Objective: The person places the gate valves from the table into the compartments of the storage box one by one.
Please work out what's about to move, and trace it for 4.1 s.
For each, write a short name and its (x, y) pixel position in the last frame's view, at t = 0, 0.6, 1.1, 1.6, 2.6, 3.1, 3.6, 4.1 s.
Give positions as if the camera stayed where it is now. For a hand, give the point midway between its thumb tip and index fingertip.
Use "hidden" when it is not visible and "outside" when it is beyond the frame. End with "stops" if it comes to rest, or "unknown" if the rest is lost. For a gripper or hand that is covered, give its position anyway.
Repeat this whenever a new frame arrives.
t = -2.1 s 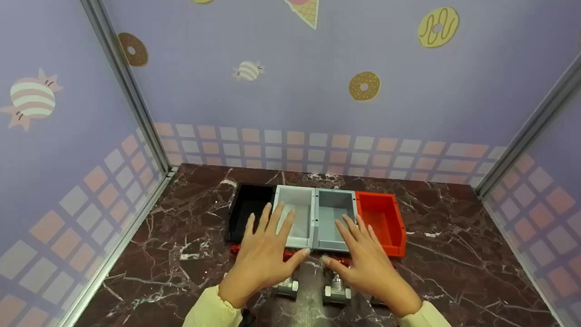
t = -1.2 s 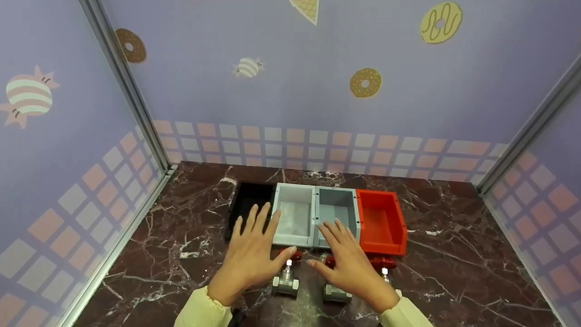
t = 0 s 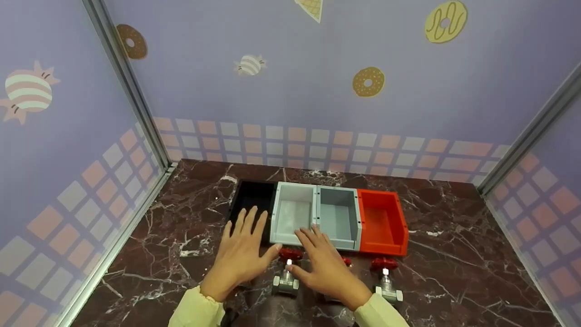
left hand: (270, 224) (258, 218) (246, 216) (236, 215) (227, 219) stops

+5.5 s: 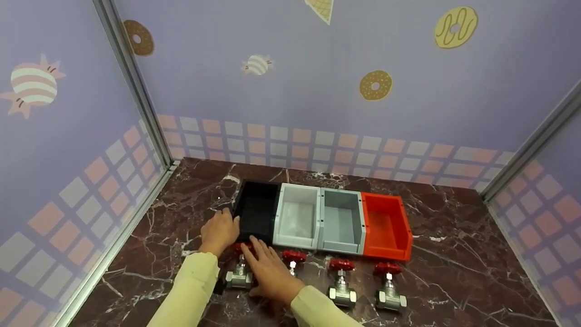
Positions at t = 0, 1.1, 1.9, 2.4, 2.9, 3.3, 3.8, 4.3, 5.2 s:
metal gate valve with red handwheel: (241, 269) (241, 269) (240, 269) (242, 268) (243, 267) (244, 264) (247, 256) (249, 249) (251, 240)
right hand: (242, 266) (237, 264) (239, 263) (240, 263) (242, 262) (243, 258) (245, 251) (247, 244) (249, 234)

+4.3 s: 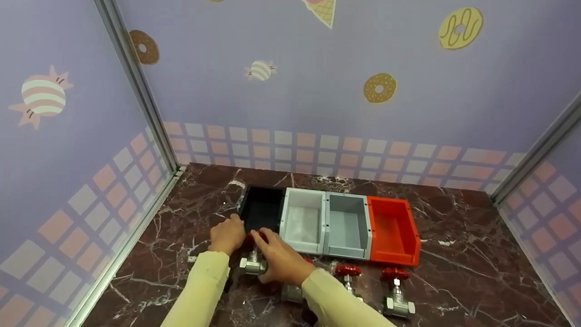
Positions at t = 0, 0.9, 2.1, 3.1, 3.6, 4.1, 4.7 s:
metal gate valve with red handwheel: (254, 255) (256, 246) (258, 235) (258, 227) (258, 223) (257, 220) (257, 218)
right hand: (253, 250) (255, 240) (256, 230) (257, 223) (257, 218) stops

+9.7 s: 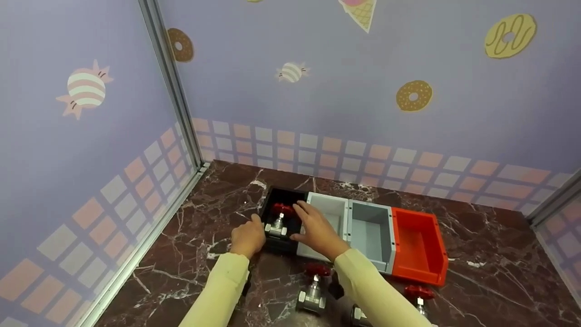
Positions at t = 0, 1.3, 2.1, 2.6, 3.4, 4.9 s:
left hand: (257, 221) (261, 206) (289, 214) (300, 219) stops
right hand: (289, 216) (307, 231) (312, 248) (311, 263) (309, 279) (309, 284)

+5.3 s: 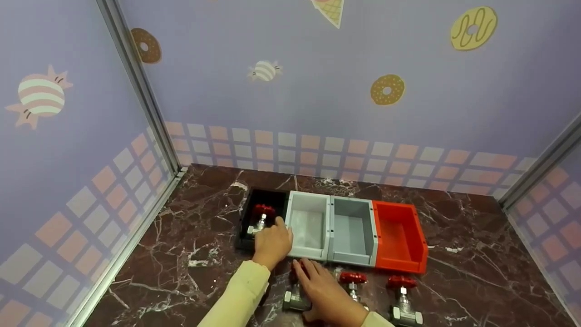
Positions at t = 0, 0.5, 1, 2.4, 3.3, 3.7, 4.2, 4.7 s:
metal gate valve with red handwheel: (296, 290) (296, 289) (296, 288) (301, 279) (302, 270) (303, 265) (304, 258) (304, 252)
right hand: (295, 285) (295, 283) (296, 282) (300, 273) (299, 265) (300, 260) (301, 254) (301, 248)

